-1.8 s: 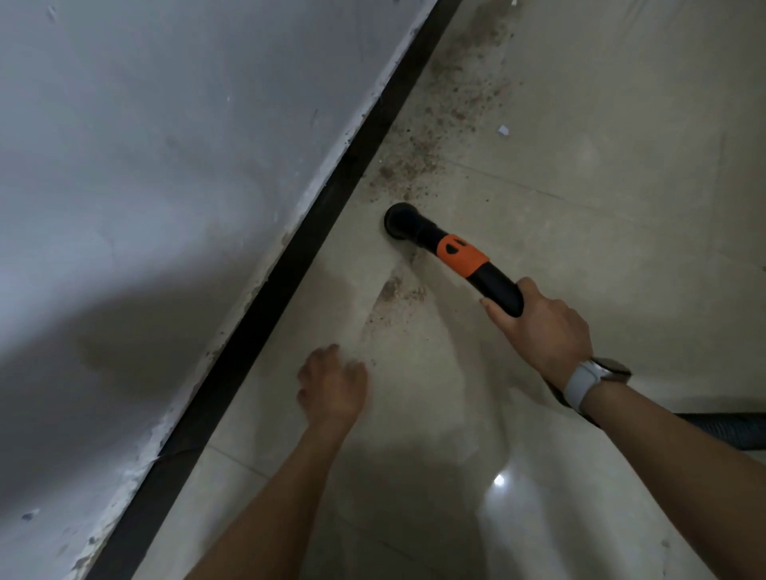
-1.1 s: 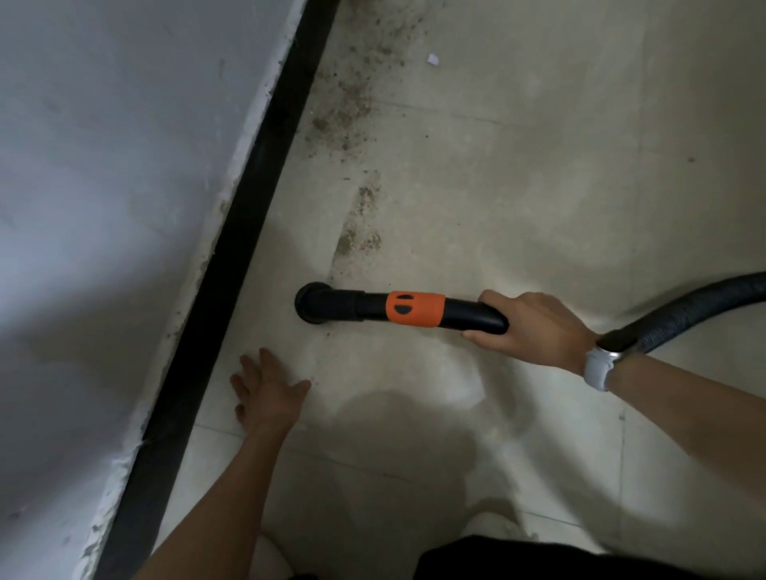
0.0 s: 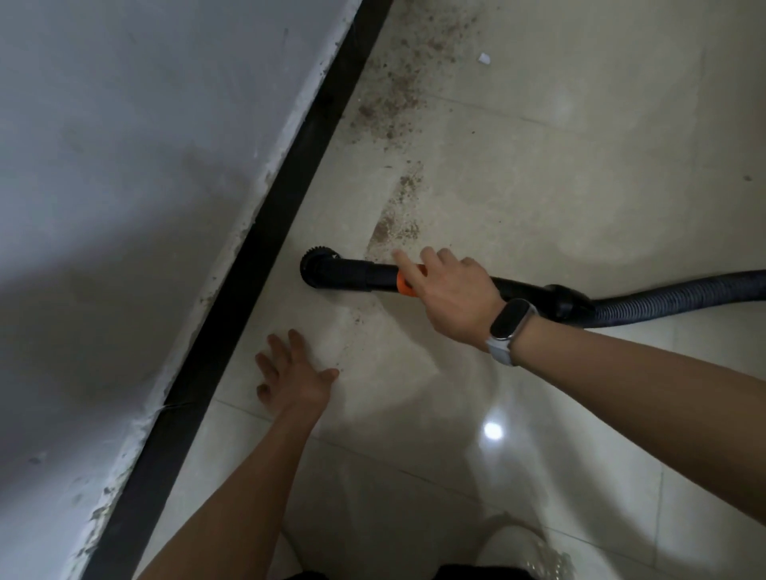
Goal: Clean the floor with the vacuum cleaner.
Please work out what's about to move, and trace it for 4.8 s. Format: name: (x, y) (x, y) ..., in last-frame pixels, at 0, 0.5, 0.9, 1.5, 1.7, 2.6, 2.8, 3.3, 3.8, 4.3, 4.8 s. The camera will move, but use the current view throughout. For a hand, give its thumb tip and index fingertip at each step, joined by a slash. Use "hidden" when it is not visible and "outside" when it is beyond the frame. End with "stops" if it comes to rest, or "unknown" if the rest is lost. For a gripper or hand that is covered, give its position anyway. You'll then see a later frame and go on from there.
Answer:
black and orange vacuum hose with round brush nozzle: (409, 280) (437, 330) (453, 304) (465, 310) (454, 326) (485, 256) (503, 192) (464, 279) (460, 242) (504, 264) (545, 254)
left hand: (330, 364)/(286, 327) (332, 365)/(286, 329) (315, 373)/(290, 329) (309, 385)/(279, 330) (309, 383)/(280, 329) (351, 324)/(318, 255) (353, 328)/(322, 251) (354, 327)/(320, 251) (355, 326)/(323, 251) (353, 323)/(324, 249) (398, 332)/(355, 271)
right hand: (429, 287)/(399, 240) (413, 341)/(403, 303) (429, 310)/(422, 278) (441, 319)/(432, 287) (433, 335)/(419, 301) (464, 260)/(458, 232) (482, 197)/(488, 175) (450, 292)/(443, 259) (438, 249)/(430, 219) (482, 265)/(471, 239) (523, 258)/(512, 234)

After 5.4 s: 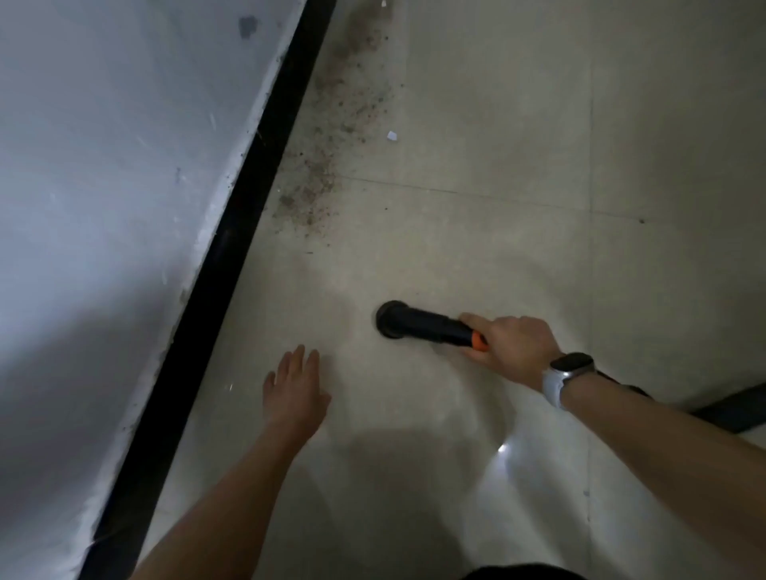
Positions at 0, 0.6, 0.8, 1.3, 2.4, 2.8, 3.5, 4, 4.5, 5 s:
black and orange vacuum hose with round brush nozzle: (476, 341) (469, 292) (471, 232) (424, 224) (359, 230) (342, 229) (357, 165) (360, 136) (357, 143) (346, 158)
left hand: (327, 385)/(310, 342) (309, 302)/(298, 262) (326, 293)/(300, 268) (336, 301)/(280, 274) (333, 303)/(270, 281) (336, 303)/(274, 275) (338, 300)/(273, 274) (340, 288)/(275, 262) stops
right hand: (456, 340)/(453, 313) (453, 289)/(453, 266) (454, 229)/(460, 211) (404, 228)/(394, 206) (373, 248)/(352, 212) (367, 239)/(365, 220) (379, 185)/(387, 169) (380, 160)/(391, 147) (374, 169)/(384, 164) (335, 166)/(344, 150)

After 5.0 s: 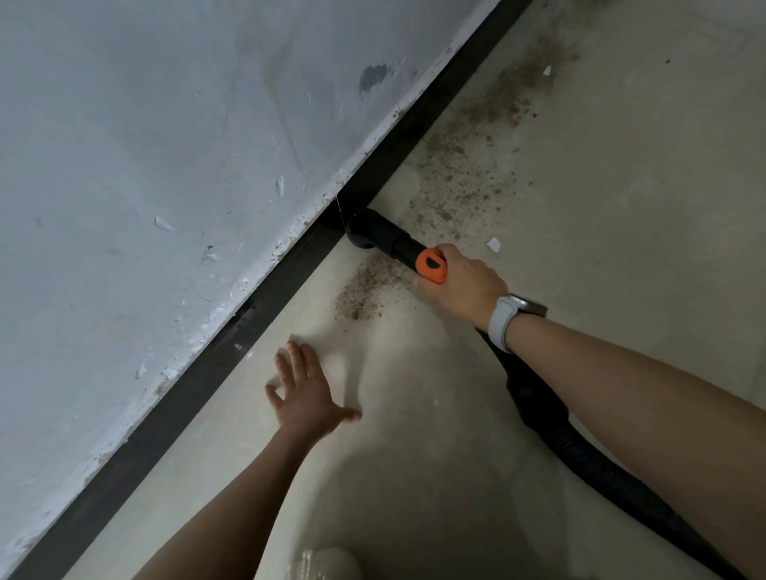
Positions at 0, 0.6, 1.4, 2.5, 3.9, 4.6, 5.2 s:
black and orange vacuum hose with round brush nozzle: (432, 265) (460, 331) (456, 280) (507, 312) (427, 343) (422, 289) (373, 355)
left hand: (360, 412)/(298, 341) (359, 413)/(298, 342) (361, 412)/(298, 340) (361, 408)/(284, 352) (355, 406)/(304, 349) (297, 417)/(250, 380) (295, 422)/(252, 380)
right hand: (415, 273)/(434, 251) (442, 338)/(448, 302) (441, 286)/(454, 259) (490, 317)/(503, 284) (416, 351)/(423, 323) (407, 296)/(425, 275) (361, 362)/(369, 334)

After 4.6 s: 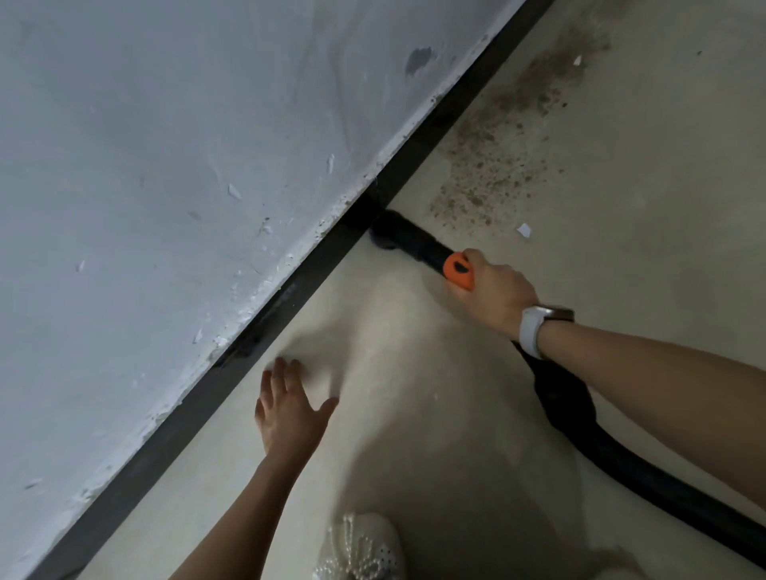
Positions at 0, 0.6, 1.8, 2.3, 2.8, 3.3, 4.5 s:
black and orange vacuum hose with round brush nozzle: (458, 270) (411, 331) (592, 148) (582, 158) (564, 190) (590, 244) (663, 242)
left hand: (332, 391)/(287, 355) (331, 395)/(289, 355) (527, 133)/(540, 146) (546, 157)/(562, 160) (539, 185)/(541, 196) (561, 245)/(579, 245) (635, 237)/(631, 249)
right hand: (444, 276)/(460, 257) (400, 337)/(407, 312) (659, 178)/(663, 166) (630, 184)/(642, 172) (606, 216)/(614, 208) (638, 270)/(641, 256) (698, 265)/(715, 250)

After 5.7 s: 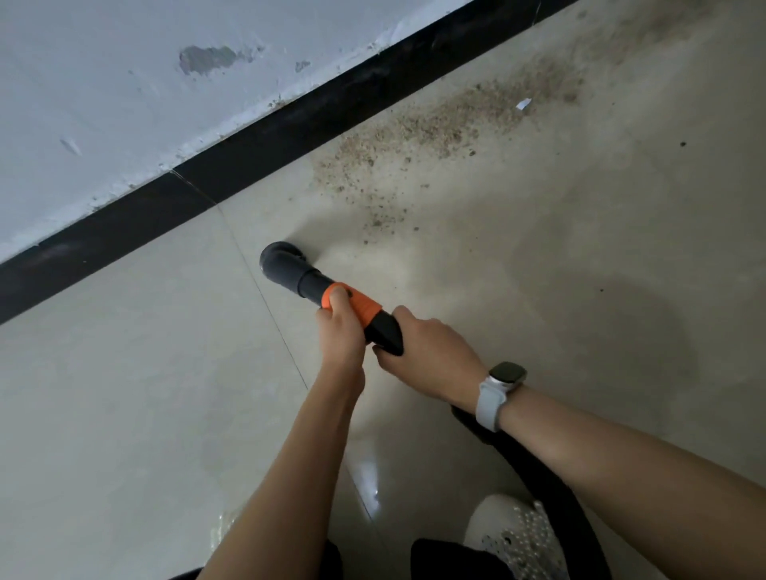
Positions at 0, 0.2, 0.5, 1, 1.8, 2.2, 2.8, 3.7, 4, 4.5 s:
black and orange vacuum hose with round brush nozzle: (361, 306) (329, 264) (359, 213) (457, 163) (388, 197) (343, 254) (380, 253) (361, 219) (418, 200) (459, 183)
left hand: (342, 290)/(356, 300) (312, 251)/(327, 263) (343, 197)/(357, 211) (448, 138)/(449, 159) (372, 173)/(381, 192) (323, 236)/(339, 250) (356, 232)/(368, 247) (345, 206)/(356, 221) (403, 181)/(412, 201) (447, 162)/(447, 179)
right hand: (375, 344)/(394, 332) (345, 292)/(365, 286) (370, 244)/(392, 235) (447, 196)/(469, 200) (383, 231)/(405, 231) (351, 289)/(372, 281) (381, 292)/(402, 286) (364, 258)/(387, 249) (414, 235)/(440, 233) (448, 221)/(472, 221)

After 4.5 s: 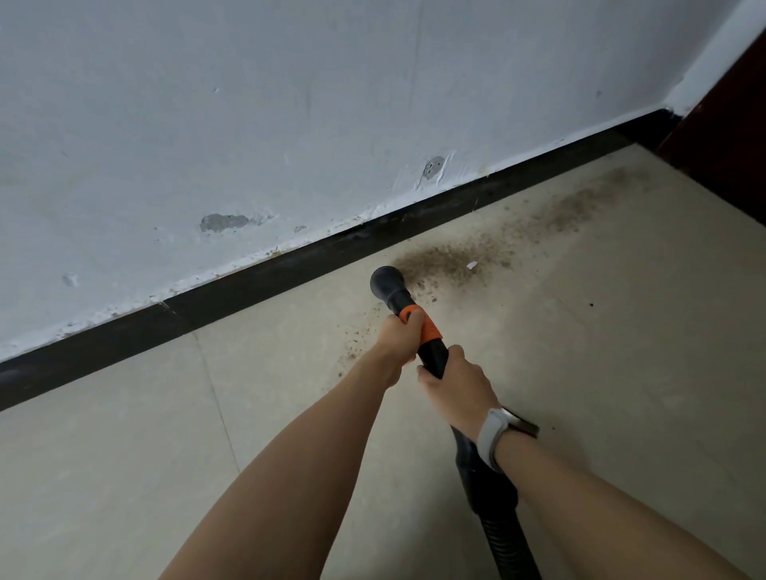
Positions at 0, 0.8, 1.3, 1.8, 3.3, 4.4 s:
black and orange vacuum hose with round brush nozzle: (427, 330) (369, 331) (421, 311) (341, 384) (347, 475) (434, 420)
left hand: (417, 312)/(416, 324) (351, 311)/(353, 320) (412, 292)/(413, 301) (319, 365)/(320, 371) (312, 457)/(321, 468) (409, 394)/(407, 399)
right hand: (419, 363)/(440, 364) (381, 393)/(401, 389) (421, 372)/(439, 371) (363, 459)/(379, 447) (381, 559)/(395, 546) (452, 495)/(462, 486)

